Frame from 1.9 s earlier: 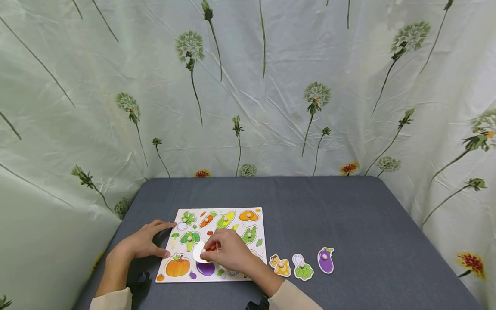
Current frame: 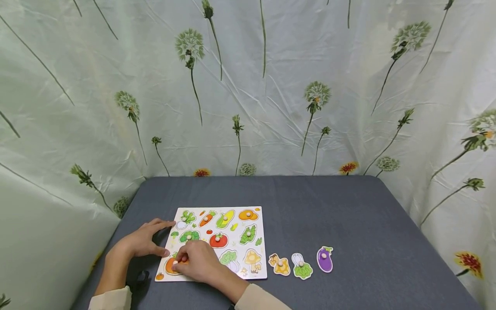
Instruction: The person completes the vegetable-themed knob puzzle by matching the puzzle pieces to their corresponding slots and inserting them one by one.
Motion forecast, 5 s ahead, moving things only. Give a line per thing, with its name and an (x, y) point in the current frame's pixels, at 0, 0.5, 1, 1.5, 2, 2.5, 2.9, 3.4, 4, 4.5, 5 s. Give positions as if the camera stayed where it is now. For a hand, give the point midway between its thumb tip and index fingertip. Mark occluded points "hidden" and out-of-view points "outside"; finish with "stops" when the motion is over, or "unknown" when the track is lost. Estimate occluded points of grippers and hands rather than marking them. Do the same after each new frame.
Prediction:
right hand: (170, 268) (169, 270) (170, 267) (186, 253) (208, 249) (239, 244) (266, 241) (298, 239) (314, 250) (317, 256) (322, 261)

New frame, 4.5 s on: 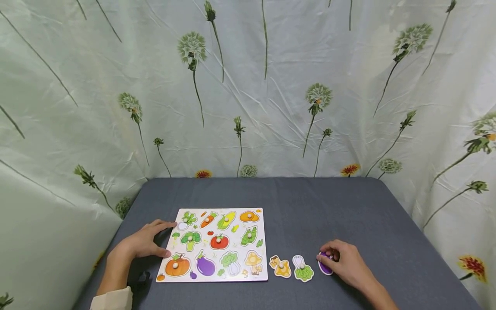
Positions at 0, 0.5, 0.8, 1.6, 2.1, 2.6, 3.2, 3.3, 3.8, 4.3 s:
purple eggplant puzzle piece: (325, 262) (325, 261) (324, 259) (295, 241) (277, 236) (257, 236) (233, 242) (229, 245) (216, 253) (204, 262)
right hand: (319, 259) (324, 263) (322, 262) (293, 245) (274, 241) (254, 240) (229, 246) (226, 248) (212, 257) (201, 265)

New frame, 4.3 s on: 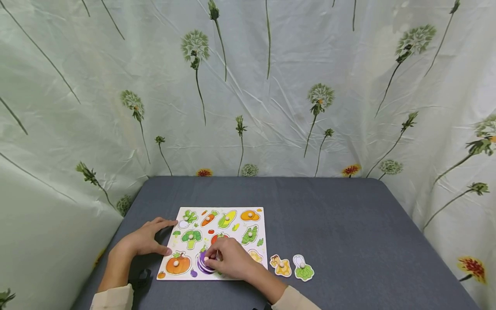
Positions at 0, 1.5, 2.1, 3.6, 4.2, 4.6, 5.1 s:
right hand: (202, 263) (198, 265) (197, 265) (224, 253) (257, 242) (274, 246) (291, 253)

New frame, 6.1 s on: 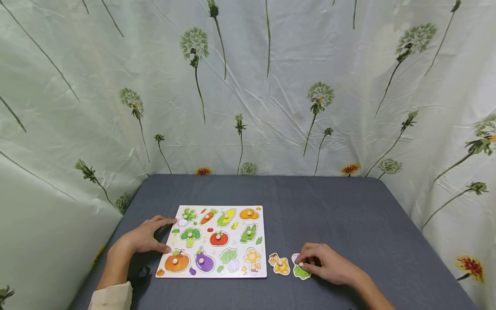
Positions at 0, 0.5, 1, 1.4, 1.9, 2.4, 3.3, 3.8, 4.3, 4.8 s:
green and white cabbage puzzle piece: (301, 266) (300, 262) (293, 246) (281, 244) (263, 247) (249, 252) (230, 258) stops
right hand: (297, 268) (298, 263) (292, 252) (281, 249) (261, 253) (246, 257) (227, 264) stops

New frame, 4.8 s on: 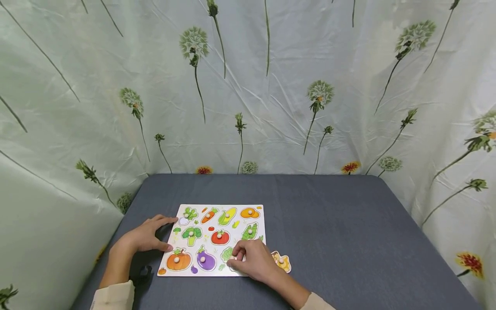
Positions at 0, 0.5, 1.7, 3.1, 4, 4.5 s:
yellow mushroom puzzle piece: (281, 262) (281, 262) (281, 262) (281, 259) (273, 248) (262, 251)
right hand: (227, 263) (233, 260) (276, 253) (279, 262) (269, 250) (259, 255)

